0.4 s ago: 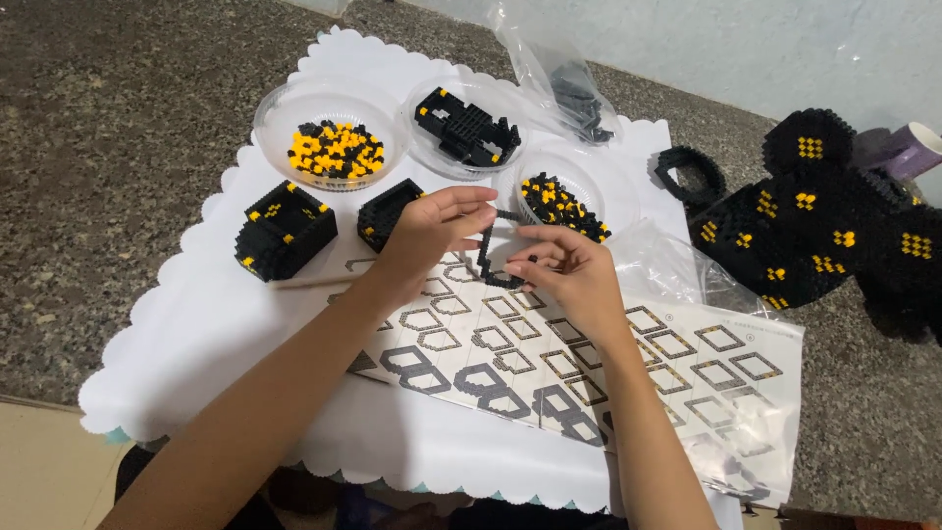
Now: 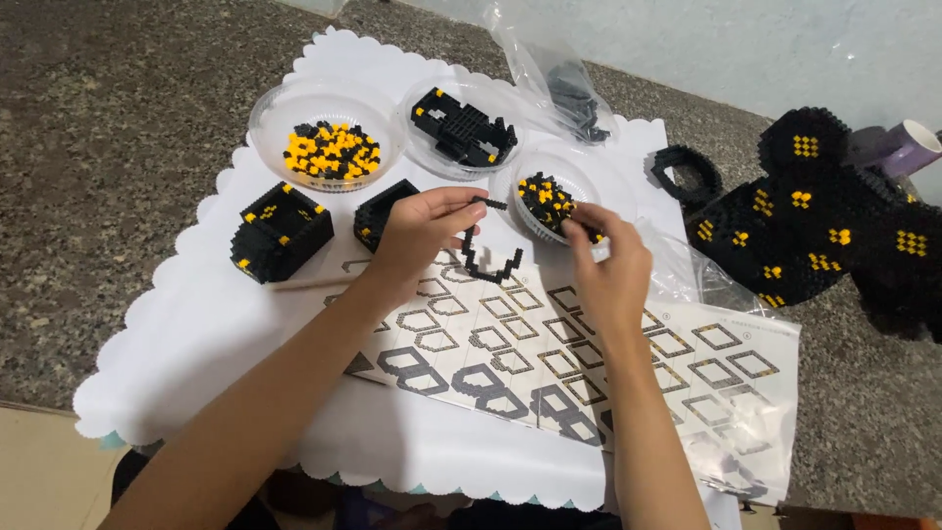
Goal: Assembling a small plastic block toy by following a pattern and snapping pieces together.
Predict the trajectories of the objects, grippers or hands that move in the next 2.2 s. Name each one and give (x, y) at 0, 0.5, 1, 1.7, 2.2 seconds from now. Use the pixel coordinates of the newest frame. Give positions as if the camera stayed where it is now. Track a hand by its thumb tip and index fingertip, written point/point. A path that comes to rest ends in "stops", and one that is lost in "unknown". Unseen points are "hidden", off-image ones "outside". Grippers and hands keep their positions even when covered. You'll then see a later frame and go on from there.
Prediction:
right hand: (567, 221)/(578, 206) (558, 243)/(568, 207) (537, 251)/(530, 238) (581, 211)/(571, 203) (568, 217)/(554, 213)

